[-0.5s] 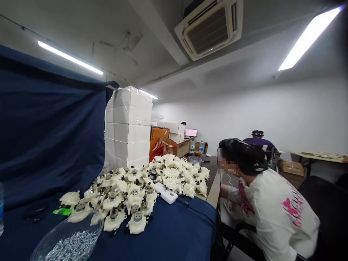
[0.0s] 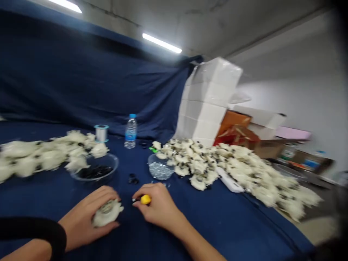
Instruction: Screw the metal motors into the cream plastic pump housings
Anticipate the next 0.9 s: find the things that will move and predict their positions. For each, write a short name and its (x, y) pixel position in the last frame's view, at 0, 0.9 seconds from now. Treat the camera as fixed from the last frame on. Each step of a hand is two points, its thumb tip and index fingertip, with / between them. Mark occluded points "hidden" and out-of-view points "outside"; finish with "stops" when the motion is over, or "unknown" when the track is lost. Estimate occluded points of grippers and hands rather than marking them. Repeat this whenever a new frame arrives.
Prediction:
yellow-handled screwdriver: (144, 199) (130, 209)
right hand: (132, 205)/(129, 202) (121, 208)/(111, 212)

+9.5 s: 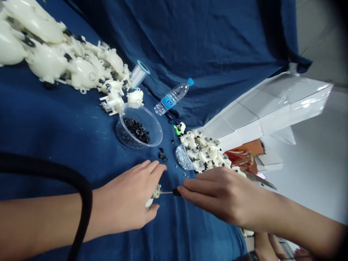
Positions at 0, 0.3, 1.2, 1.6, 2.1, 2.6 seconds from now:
left hand: (157, 199)/(165, 177) (157, 198)/(163, 181) (157, 198)/(166, 172) (155, 194)/(167, 170) (156, 200)/(165, 173) (156, 199)/(166, 173)
right hand: (193, 197)/(186, 202) (189, 205)/(195, 216) (190, 196)/(184, 200) (184, 194)/(185, 202) (174, 201)/(183, 193) (192, 195)/(191, 206)

